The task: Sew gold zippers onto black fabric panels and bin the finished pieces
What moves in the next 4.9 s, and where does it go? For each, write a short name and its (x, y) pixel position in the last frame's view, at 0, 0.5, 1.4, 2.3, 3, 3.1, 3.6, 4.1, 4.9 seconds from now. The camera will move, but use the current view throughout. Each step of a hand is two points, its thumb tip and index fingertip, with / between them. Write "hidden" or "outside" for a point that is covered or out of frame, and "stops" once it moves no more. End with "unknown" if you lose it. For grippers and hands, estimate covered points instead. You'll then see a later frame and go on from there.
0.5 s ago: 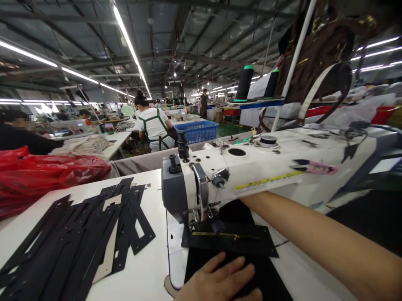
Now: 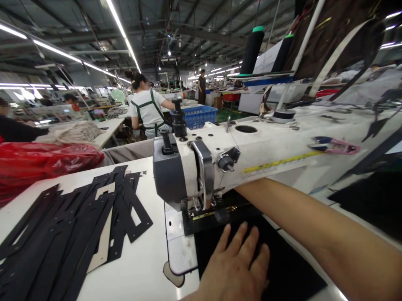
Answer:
black fabric panel with gold zipper: (234, 226) (242, 244) (236, 246) (237, 241) (231, 239) (231, 240) (204, 279) (240, 266) outside
left hand: (269, 278)/(269, 250) (195, 246)/(200, 237) (192, 234)/(194, 236) (192, 227)/(194, 229) (188, 223)/(191, 226) (189, 223)/(192, 226) (177, 238)/(188, 234) outside/(251, 290) (194, 253)/(202, 260)

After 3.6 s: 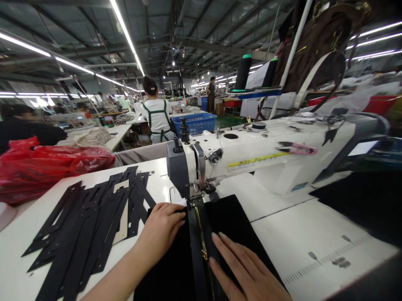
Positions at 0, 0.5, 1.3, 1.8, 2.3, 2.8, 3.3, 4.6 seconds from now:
black fabric panel with gold zipper: (202, 247) (224, 225) (225, 248) (227, 249) (219, 249) (216, 252) (218, 258) (235, 221)
left hand: (182, 219)/(190, 217) (225, 261)/(232, 244) (194, 214)/(199, 217) (206, 212)/(211, 218) (196, 211)/(201, 216) (197, 215)/(202, 217) (201, 236)/(212, 243) (200, 239)/(210, 243)
right hand: (227, 275)/(211, 263) (235, 194)/(234, 202) (232, 198)/(234, 208) (225, 193)/(227, 205) (219, 207)/(222, 213) (217, 207)/(223, 222) (234, 256)/(219, 257) (228, 212)/(228, 212)

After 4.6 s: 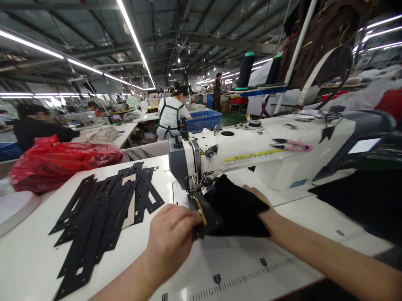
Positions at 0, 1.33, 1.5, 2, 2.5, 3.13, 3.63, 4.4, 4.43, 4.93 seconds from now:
black fabric panel with gold zipper: (229, 211) (231, 231) (229, 230) (228, 230) (222, 227) (223, 200) (230, 229) (233, 231) (229, 237) (229, 234)
left hand: (195, 223)/(204, 227) (194, 224)/(207, 219) (194, 222)/(202, 224) (195, 222)/(201, 221) (193, 220)/(200, 220) (199, 194)/(198, 196) (200, 244)/(205, 249) (193, 220)/(197, 221) stops
right hand: (223, 204)/(224, 204) (223, 189)/(218, 184) (226, 184)/(222, 184) (221, 188)/(223, 186) (223, 225)/(220, 214) (230, 216)/(213, 223) (221, 188)/(221, 190) (226, 184)/(226, 184) (226, 184)/(226, 183) (216, 194)/(213, 192)

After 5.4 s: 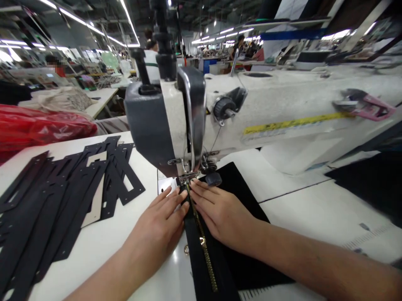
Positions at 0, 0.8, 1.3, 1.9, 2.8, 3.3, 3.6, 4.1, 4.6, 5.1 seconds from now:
black fabric panel with gold zipper: (234, 231) (234, 231) (226, 231) (226, 234) (224, 227) (224, 226) (221, 216) (224, 217) (226, 215) (223, 199)
left hand: (183, 216)/(193, 208) (182, 217)/(194, 209) (180, 216)/(193, 209) (177, 220)/(192, 208) (176, 219)/(192, 210) (184, 214)/(193, 206) (180, 207)/(192, 198) (185, 253)/(197, 235) (186, 262)/(199, 238) (197, 235)/(201, 238)
right hand: (198, 204)/(187, 193) (198, 204)/(187, 194) (198, 206)/(185, 194) (208, 257)/(189, 228) (198, 215)/(186, 197) (197, 212)/(188, 192) (194, 202)/(185, 188) (208, 297)/(196, 256) (215, 269)/(195, 264) (209, 249)/(203, 242)

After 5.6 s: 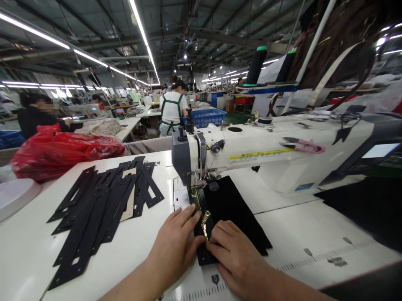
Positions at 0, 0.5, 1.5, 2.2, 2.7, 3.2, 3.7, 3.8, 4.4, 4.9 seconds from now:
black fabric panel with gold zipper: (226, 212) (224, 214) (217, 207) (218, 203) (214, 201) (212, 200) (216, 198) (216, 199) (220, 197) (220, 194)
left hand: (198, 234)/(204, 218) (202, 233)/(205, 220) (200, 215)/(199, 209) (199, 212)/(197, 207) (197, 206)/(196, 204) (195, 206)/(195, 204) (197, 204)/(202, 205) (197, 204)/(201, 207) (193, 215)/(199, 211) (193, 212)/(201, 209)
right hand: (217, 254)/(205, 253) (208, 221)/(200, 209) (203, 205)/(197, 199) (203, 202)/(198, 197) (202, 195)/(200, 199) (202, 196)/(202, 197) (202, 194)/(203, 194) (204, 192)/(204, 195) (204, 225)/(198, 208) (203, 221)/(197, 209)

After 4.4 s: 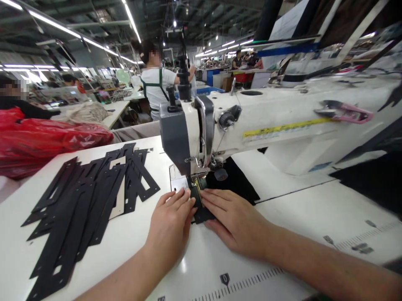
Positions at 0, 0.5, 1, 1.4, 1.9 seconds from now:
black fabric panel with gold zipper: (225, 186) (225, 182) (221, 178) (221, 178) (219, 175)
left hand: (193, 208)/(200, 203) (193, 206)/(203, 200) (192, 201)/(200, 198) (191, 202)/(200, 201) (193, 194)/(198, 193)
right hand: (207, 220)/(199, 200) (206, 215)/(197, 201) (204, 203)/(196, 194) (208, 198)/(200, 194) (205, 188)/(199, 190)

